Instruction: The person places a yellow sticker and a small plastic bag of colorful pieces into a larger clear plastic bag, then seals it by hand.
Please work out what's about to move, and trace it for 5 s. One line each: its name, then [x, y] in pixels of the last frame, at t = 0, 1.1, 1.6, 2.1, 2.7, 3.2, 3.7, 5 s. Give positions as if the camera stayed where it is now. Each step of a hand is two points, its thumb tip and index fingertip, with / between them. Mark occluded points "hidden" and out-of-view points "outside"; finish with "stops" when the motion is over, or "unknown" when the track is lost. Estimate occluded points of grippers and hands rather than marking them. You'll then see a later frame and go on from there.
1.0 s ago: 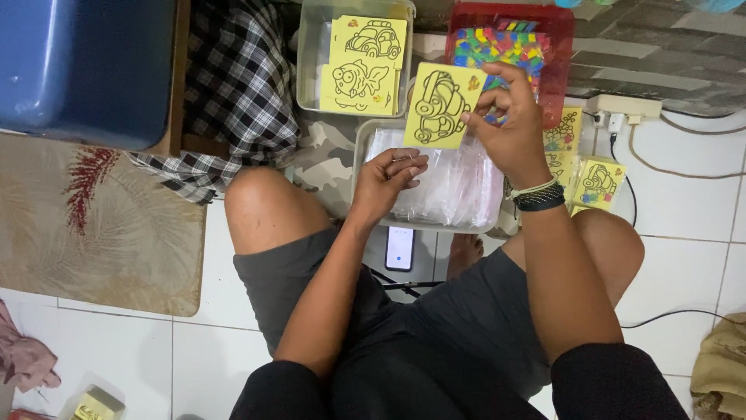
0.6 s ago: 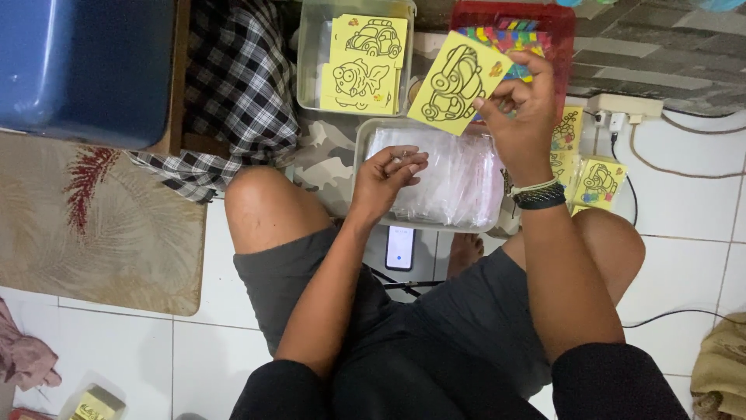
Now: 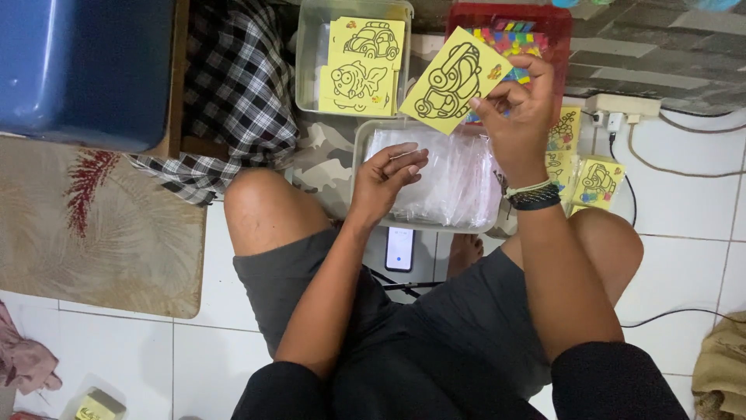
yellow sticker card with cartoon car: [456, 82] [448, 90] [443, 105] [448, 92] [441, 107] [454, 83] [452, 97] [439, 103]
clear plastic bag: [444, 125] [441, 129] [439, 136] [442, 130] [437, 137] [444, 126] [443, 132] [436, 137]
right hand: [476, 104]/[513, 61] [471, 107]/[502, 61] [472, 109]/[486, 61] [474, 102]/[500, 58] [467, 110]/[483, 66] [479, 98]/[510, 57] [478, 104]/[501, 58] [464, 112]/[486, 70]

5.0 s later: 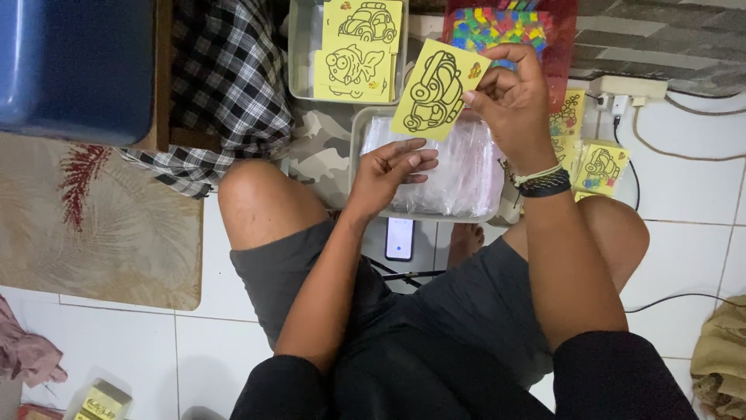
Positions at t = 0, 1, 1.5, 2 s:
yellow sticker card with cartoon car: [441, 90] [447, 91] [462, 54] [454, 42]
clear plastic bag: [437, 126] [439, 120] [451, 90] [443, 86]
left hand: [414, 162]/[423, 141] [408, 140]/[418, 134] [413, 107]/[424, 108] [415, 115]/[423, 107]
right hand: [467, 99]/[490, 55] [475, 94]/[501, 48] [490, 68]/[524, 20] [485, 61]/[517, 17]

